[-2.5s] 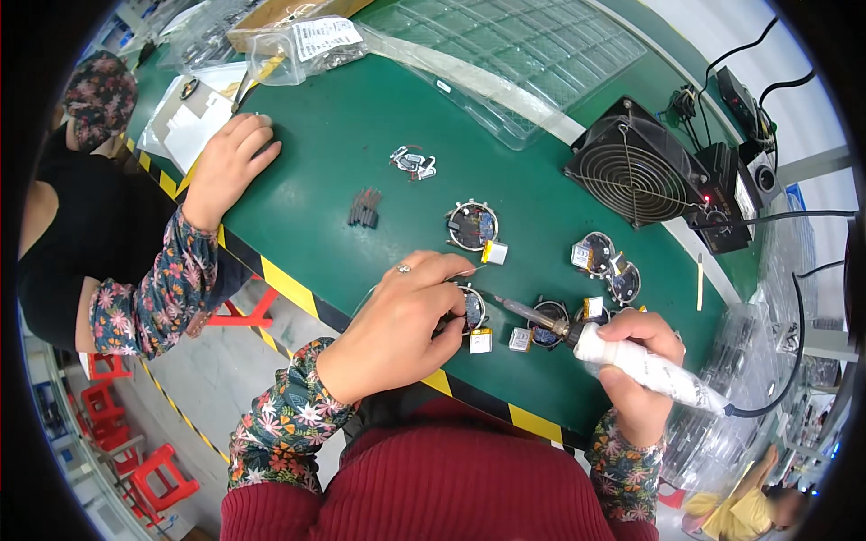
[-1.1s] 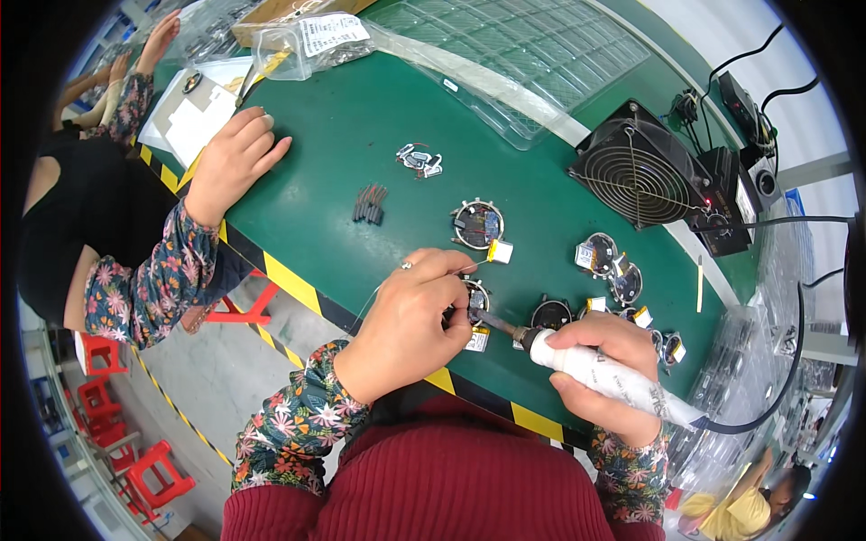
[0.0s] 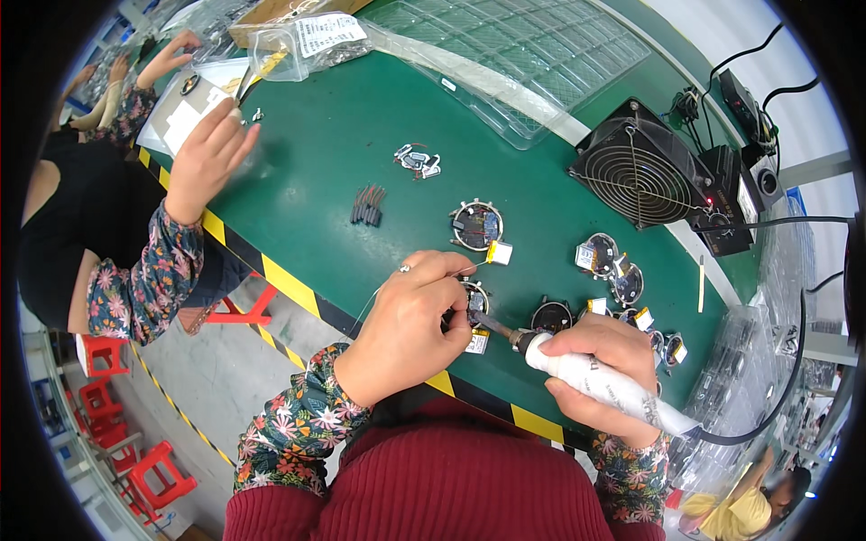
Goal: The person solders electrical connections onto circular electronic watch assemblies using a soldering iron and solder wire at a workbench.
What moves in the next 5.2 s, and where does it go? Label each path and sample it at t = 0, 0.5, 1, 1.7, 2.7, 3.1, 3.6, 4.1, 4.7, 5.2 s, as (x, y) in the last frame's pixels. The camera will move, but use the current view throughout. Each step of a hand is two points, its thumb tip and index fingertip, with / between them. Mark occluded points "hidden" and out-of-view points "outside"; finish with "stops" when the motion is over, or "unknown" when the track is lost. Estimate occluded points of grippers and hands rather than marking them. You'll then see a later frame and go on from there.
soldering iron with white handle: (575, 368) (579, 366) (576, 365) (595, 365) (783, 366) (766, 310) (764, 327) (734, 352) (617, 337) (614, 336)
thin solder wire: hidden (474, 267) (473, 268) (477, 267) (440, 260) (437, 263) (432, 267) (427, 271) (467, 284) (473, 286)
right hand: (556, 391)/(560, 350) (565, 391)/(566, 350) (564, 390)/(563, 349) (578, 387)/(580, 350) (788, 369)/(796, 347) (774, 308)/(783, 292) (777, 319)/(768, 302) (759, 365)/(752, 327) (641, 351)/(615, 306) (642, 345)/(612, 304)

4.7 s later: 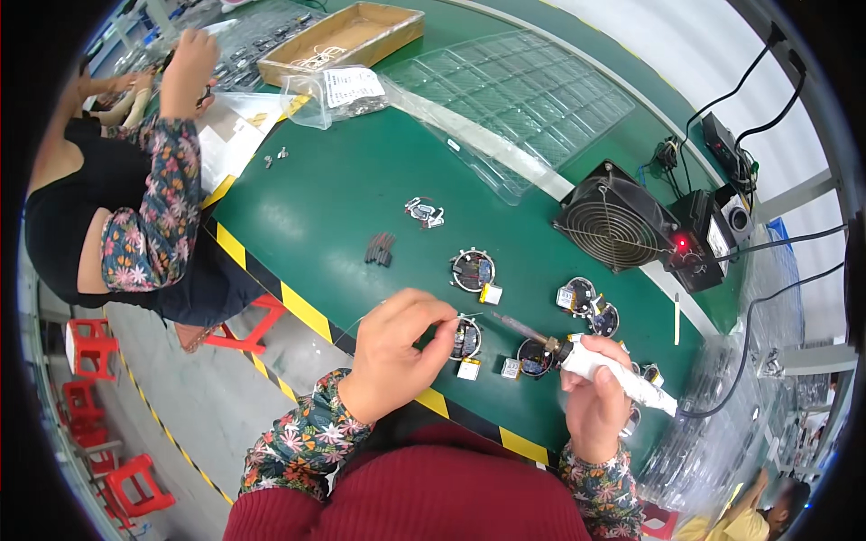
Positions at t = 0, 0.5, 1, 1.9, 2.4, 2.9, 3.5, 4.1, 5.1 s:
soldering iron with white handle: (593, 362) (591, 362) (590, 362) (588, 359) (641, 336) (620, 340) (574, 369) (566, 371) (567, 372)
thin solder wire: (463, 316) (468, 319) (472, 318) (480, 318) (442, 298) (449, 299) stops
right hand: (614, 372)/(591, 337) (615, 367)/(589, 336) (614, 366)/(587, 337) (615, 357)/(588, 332) (670, 331)/(645, 307) (647, 332)/(627, 319) (570, 379)/(577, 347) (557, 382)/(567, 351) (556, 388)/(566, 353)

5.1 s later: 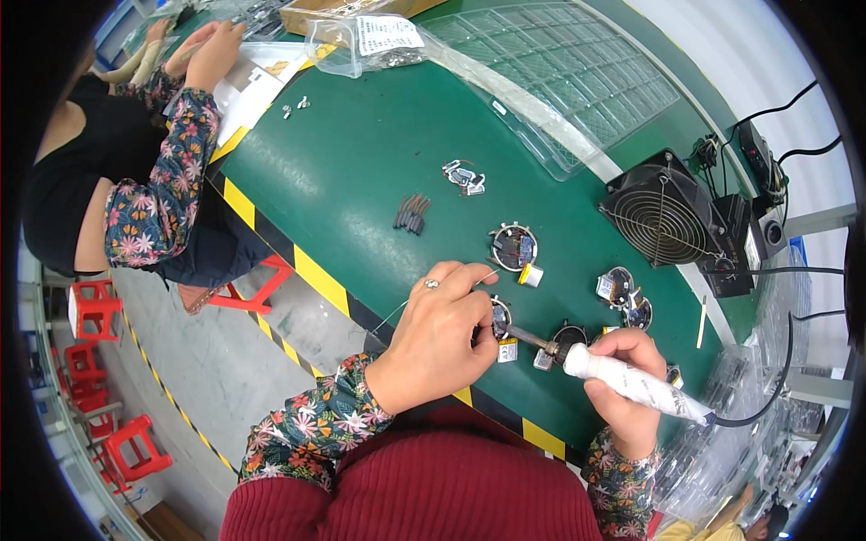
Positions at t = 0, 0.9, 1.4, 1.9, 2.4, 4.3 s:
soldering iron with white handle: (604, 369) (644, 368) (665, 362) (667, 361) (665, 361) (606, 381)
thin solder wire: (483, 279) (391, 315) (392, 311) hidden hidden (504, 291)
left hand: (488, 329)/(483, 327) (481, 342)/(489, 332) (488, 358)/(496, 333) (493, 363)/(503, 337) (496, 360)/(511, 339) (501, 333)/(500, 331)
right hand: (591, 386)/(604, 348) (640, 383)/(652, 347) (673, 377)/(675, 344) (679, 374)/(678, 340) (679, 376)/(676, 342) (589, 397)/(603, 363)

